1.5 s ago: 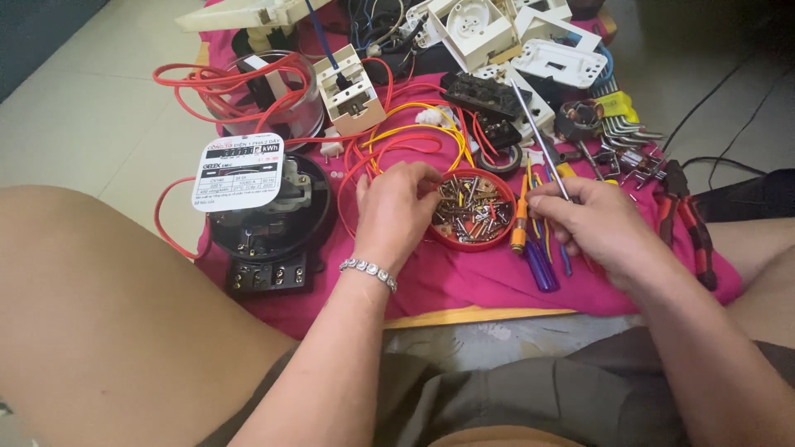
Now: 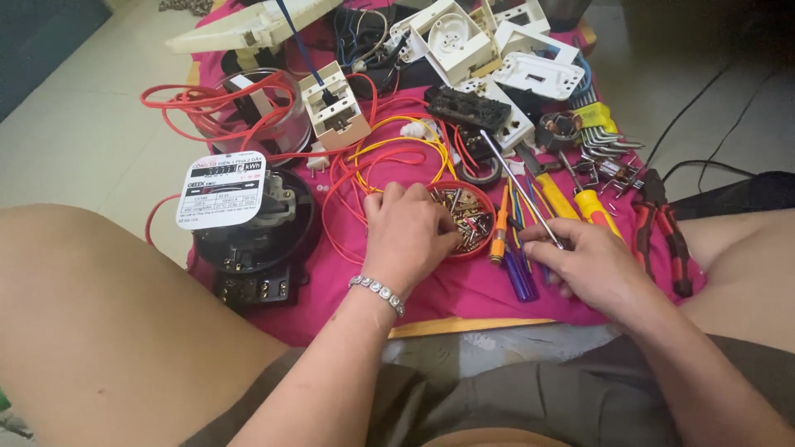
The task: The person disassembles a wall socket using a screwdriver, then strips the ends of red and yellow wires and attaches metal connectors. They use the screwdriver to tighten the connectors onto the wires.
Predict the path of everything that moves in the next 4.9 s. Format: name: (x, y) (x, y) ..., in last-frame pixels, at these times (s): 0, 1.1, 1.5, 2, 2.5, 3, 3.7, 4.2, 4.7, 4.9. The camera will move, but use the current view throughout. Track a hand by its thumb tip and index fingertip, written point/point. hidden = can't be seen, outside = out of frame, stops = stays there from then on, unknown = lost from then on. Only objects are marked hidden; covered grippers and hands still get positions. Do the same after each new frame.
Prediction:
long screwdriver with red handle: (553, 240) (543, 244) (537, 230) (545, 214) (506, 260) (503, 261) (504, 256) (502, 254) (500, 245) (500, 244)
left hand: (453, 236)/(449, 236) (461, 234)/(464, 231) (486, 220)/(493, 217) (505, 219)/(499, 208) (389, 160)/(390, 153) (392, 165)/(401, 158) (393, 164)/(403, 158) (394, 164)/(401, 157) (392, 159)/(402, 149) (392, 159)/(402, 147)
right hand: (533, 255)/(527, 243) (523, 258)/(519, 245) (518, 244)/(515, 230) (513, 224)/(507, 218) (508, 294)/(500, 239) (507, 286)/(490, 248) (538, 268)/(516, 273) (536, 267)/(507, 261) (547, 256)/(518, 262) (546, 254)/(529, 271)

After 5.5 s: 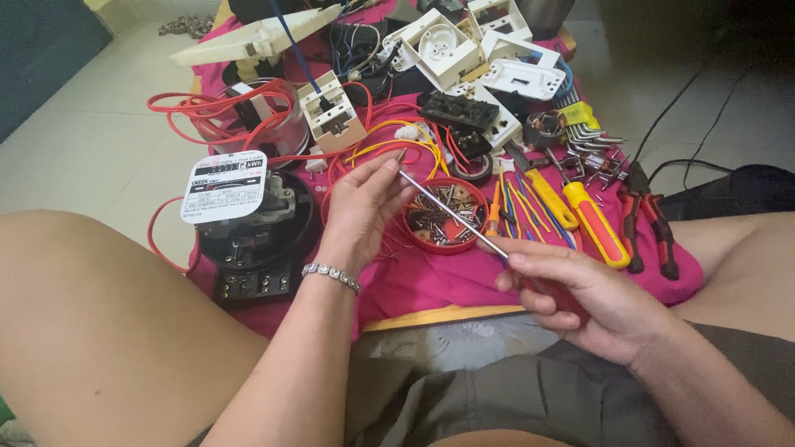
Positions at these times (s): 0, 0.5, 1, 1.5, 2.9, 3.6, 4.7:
long screwdriver with red handle: (496, 248) (497, 254) (496, 257) (498, 262) (512, 266) (507, 260) (530, 241)
small metal connector: (401, 156) (401, 160) (414, 167) (421, 169) (437, 174) (433, 171) (502, 198)
left hand: (390, 165)/(396, 157) (394, 166)/(395, 159) (407, 172)/(407, 164) (413, 176)/(415, 168) (427, 179)/(431, 172) (424, 176)/(428, 167) (504, 216)/(492, 203)
right hand: (523, 260)/(500, 259) (498, 273)/(492, 241) (500, 264)/(489, 275) (503, 262)/(492, 269) (493, 253)/(495, 255) (480, 245)/(485, 239) (510, 195)/(500, 203)

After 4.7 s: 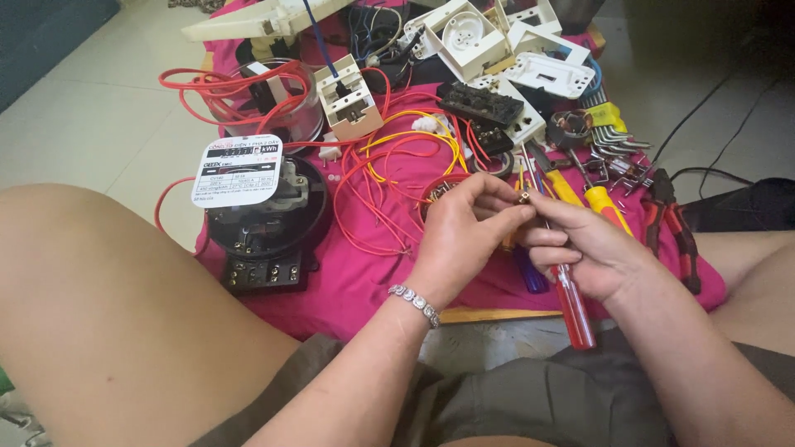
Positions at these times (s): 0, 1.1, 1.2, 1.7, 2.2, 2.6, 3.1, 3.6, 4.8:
thin red wire: (356, 211) (356, 211) (356, 211) (356, 211) (348, 205) (346, 202) (343, 199) (349, 205) (365, 215)
left hand: (527, 215)/(514, 200) (507, 195)/(504, 191) (513, 199)/(505, 191) (393, 212)/(423, 217) (401, 224)/(416, 209) (393, 215)/(413, 216) (412, 219)/(417, 203) (461, 198)/(460, 182) (470, 180)/(478, 166)

